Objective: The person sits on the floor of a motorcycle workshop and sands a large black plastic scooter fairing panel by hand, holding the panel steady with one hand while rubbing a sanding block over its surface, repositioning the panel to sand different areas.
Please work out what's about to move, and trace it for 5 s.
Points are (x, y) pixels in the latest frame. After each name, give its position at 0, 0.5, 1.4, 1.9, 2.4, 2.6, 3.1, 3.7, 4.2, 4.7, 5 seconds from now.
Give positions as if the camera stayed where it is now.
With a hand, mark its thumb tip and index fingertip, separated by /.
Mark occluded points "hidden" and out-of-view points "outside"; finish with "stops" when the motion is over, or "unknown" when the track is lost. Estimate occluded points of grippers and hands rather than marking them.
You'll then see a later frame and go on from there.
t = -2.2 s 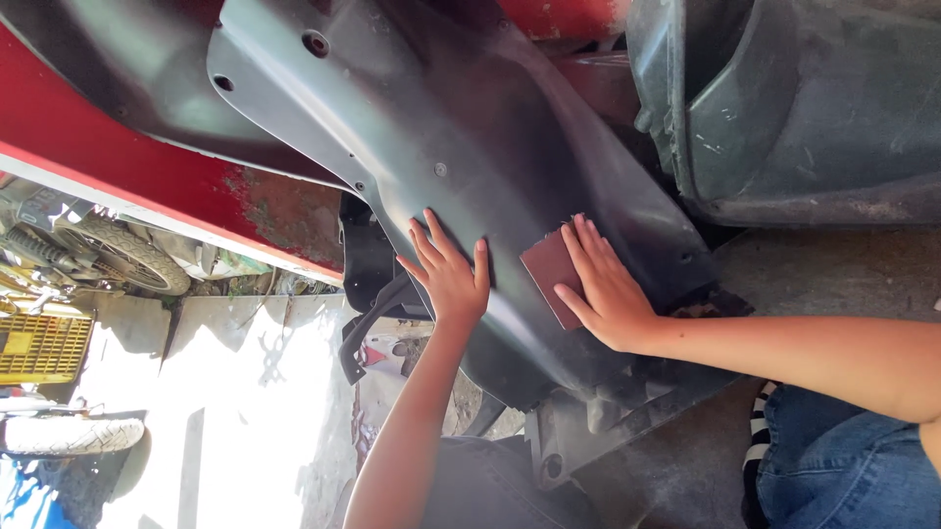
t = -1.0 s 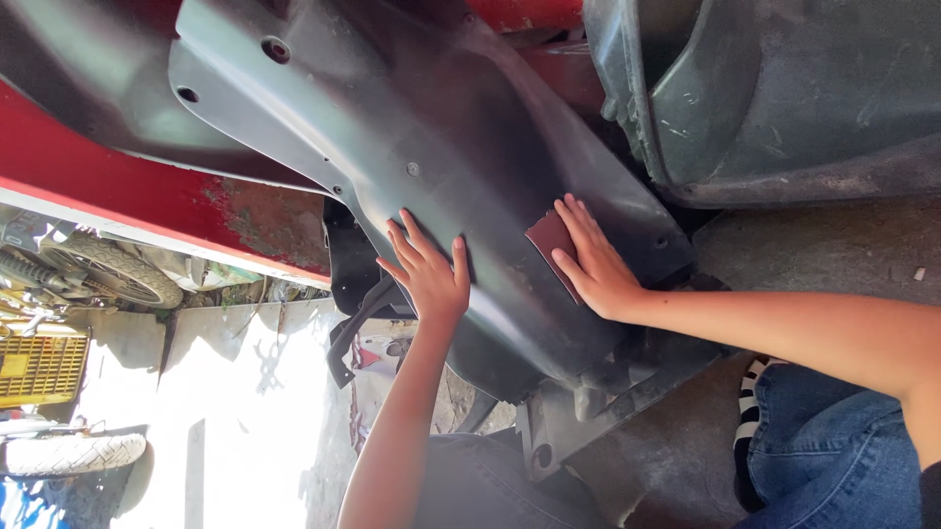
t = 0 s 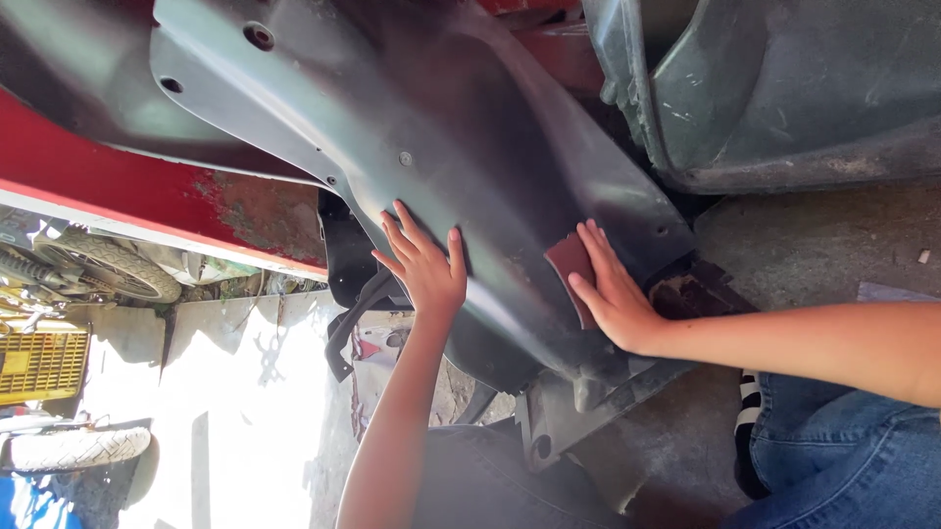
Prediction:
reddish-brown sandpaper sheet: (578, 275) (545, 255) (539, 180) (526, 156) (518, 121) (471, 173) (473, 230) (541, 265) (541, 238) (512, 272) (490, 263)
left hand: (454, 230)/(392, 206) (454, 230)/(393, 207) (454, 236)/(406, 205) (436, 239)/(409, 203) (441, 244)/(396, 211) (441, 246)/(394, 213) (431, 252)/(390, 218) (401, 275)/(371, 249) (392, 277)/(390, 273) (415, 252)/(425, 256) (420, 246)/(431, 254)
right hand: (574, 277)/(585, 227) (536, 262)/(555, 201) (528, 215)/(517, 162) (522, 164)/(520, 110) (512, 129)/(509, 86) (475, 197)/(454, 145) (474, 267)/(439, 243) (556, 304)/(523, 292) (553, 293)/(512, 279) (528, 320)/(494, 308) (502, 301)/(462, 288)

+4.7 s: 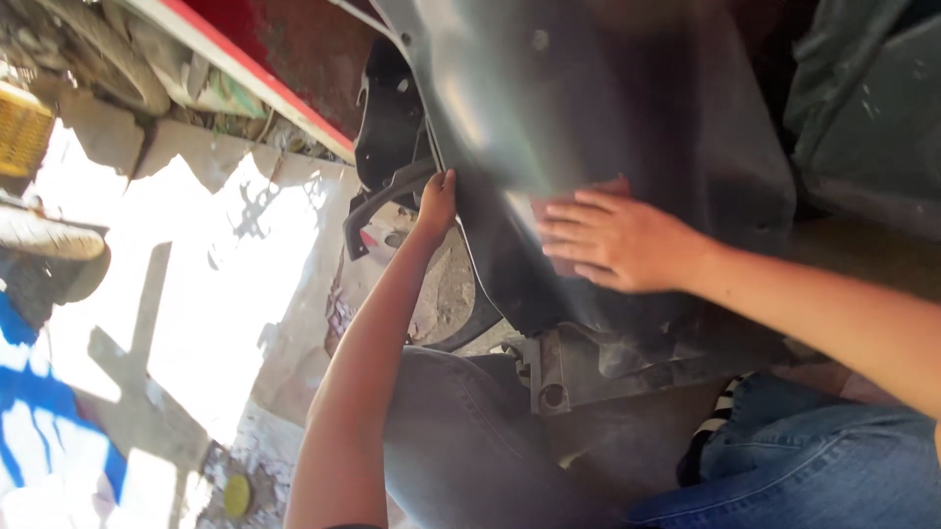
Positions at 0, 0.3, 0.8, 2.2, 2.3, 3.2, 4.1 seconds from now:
reddish-brown sandpaper sheet: (581, 225) (566, 207) (560, 215) (521, 144) (523, 188) (586, 218) (600, 278)
right hand: (576, 280)/(545, 255) (559, 251)/(522, 222) (556, 276)/(521, 250) (511, 201)/(484, 173) (513, 241)/(489, 214) (583, 266)/(552, 224) (616, 322)/(571, 299)

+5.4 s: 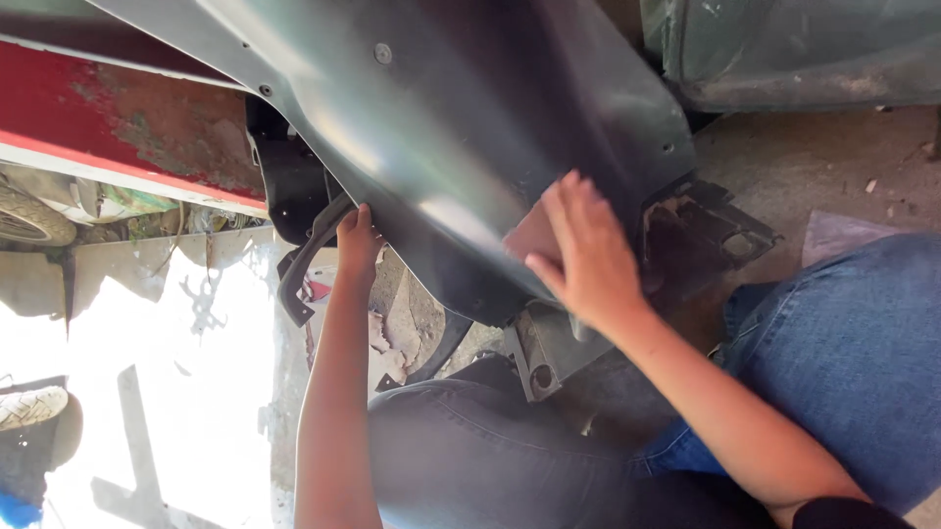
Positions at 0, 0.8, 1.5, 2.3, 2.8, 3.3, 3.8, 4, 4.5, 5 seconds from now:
reddish-brown sandpaper sheet: (548, 235) (574, 226) (584, 223) (573, 236) (576, 221) (600, 196) (588, 223) (546, 244) (559, 159) (496, 109)
left hand: (364, 205)/(379, 205) (363, 206)/(380, 205) (362, 204)/(379, 202) (361, 205)/(377, 204) (366, 204)/(382, 205) (367, 204)/(383, 202) (371, 202)/(386, 202) (370, 201)/(386, 203) (377, 195)/(391, 200) (378, 194)/(398, 199)
right hand: (530, 262)/(545, 194) (558, 264)/(603, 176) (574, 256)/(601, 186) (561, 274)/(590, 208) (565, 267)/(594, 201) (599, 225)/(628, 178) (582, 268)/(622, 207) (540, 294)/(555, 232) (547, 205)/(555, 149) (489, 159)/(488, 101)

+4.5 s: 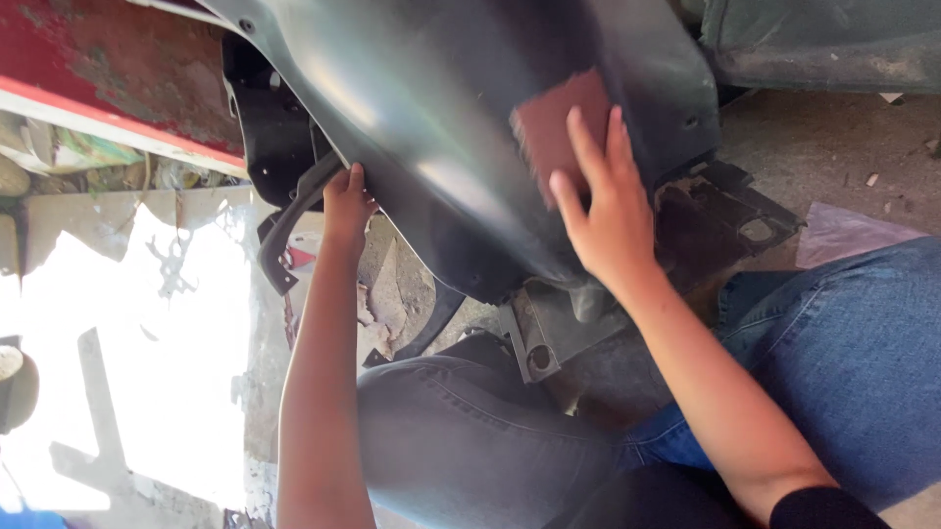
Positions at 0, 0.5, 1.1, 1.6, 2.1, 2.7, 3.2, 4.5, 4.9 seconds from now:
reddish-brown sandpaper sheet: (565, 135) (498, 73) (401, 209) (405, 233) (373, 241) (388, 240) (427, 278) (275, 125) (331, 186)
left hand: (357, 165)/(373, 171) (358, 164)/(380, 170) (329, 160)/(380, 175) (326, 163)/(320, 162) (334, 212)/(339, 224) (361, 223)/(331, 222) (451, 296)/(438, 254) (277, 132)/(251, 97) (334, 198)/(313, 163)
right hand: (548, 186)/(561, 123) (487, 131)/(489, 63) (426, 255)/(384, 226) (443, 254)/(390, 231) (423, 235)/(372, 206) (424, 283)/(390, 255) (531, 249)/(491, 212) (696, 128)/(680, 86) (693, 147)/(674, 108)

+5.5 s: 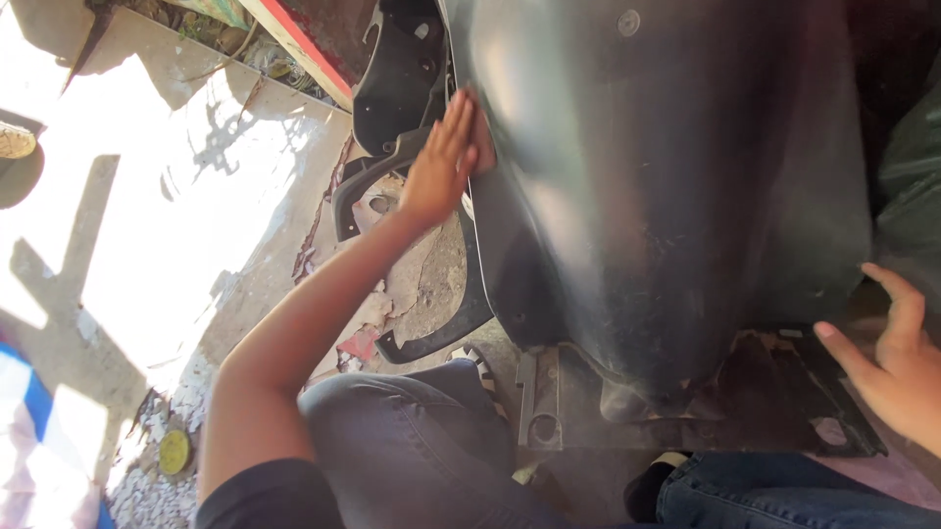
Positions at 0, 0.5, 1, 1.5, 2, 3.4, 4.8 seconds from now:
reddish-brown sandpaper sheet: (472, 138) (500, 254) (501, 314) (508, 282) (517, 298) (520, 311) (518, 253)
left hand: (474, 149)/(467, 100) (512, 282)/(522, 235) (494, 344)/(524, 331) (504, 323)/(546, 309) (507, 324)/(544, 310) (498, 323)/(529, 318) (513, 276)/(539, 254)
right hand: (827, 332)/(884, 279) (786, 315)/(822, 312) (780, 320)/(825, 308) (776, 323)/(824, 314) (773, 331)/(826, 323) (774, 333)/(832, 322) (780, 332)/(838, 324)

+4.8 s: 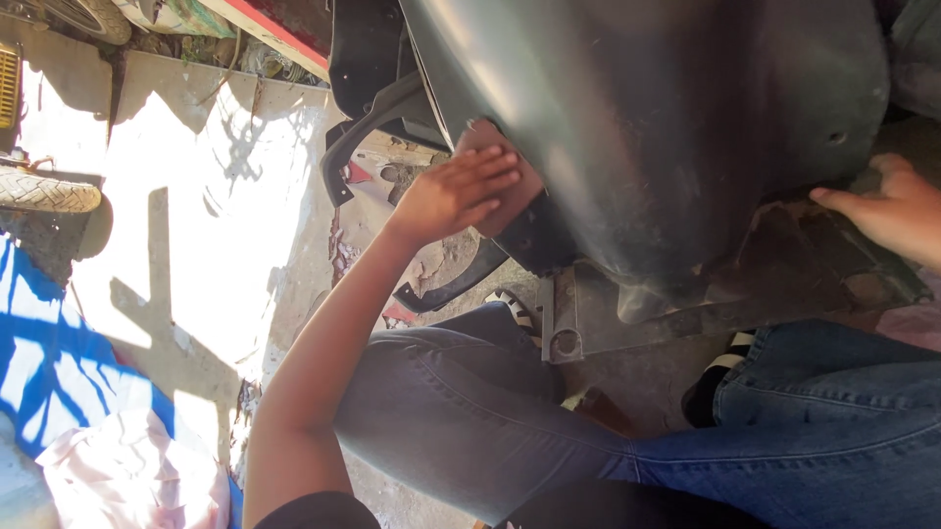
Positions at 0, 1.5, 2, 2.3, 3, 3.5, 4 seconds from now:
reddish-brown sandpaper sheet: (496, 178) outside outside outside outside outside outside
left hand: (497, 203)/(517, 173) outside outside outside outside outside outside
right hand: (816, 196)/(888, 171) (804, 200)/(870, 173) (817, 179)/(876, 157) (811, 178)/(867, 167) (815, 165)/(868, 157) (812, 163)/(860, 149) (815, 168)/(858, 155)

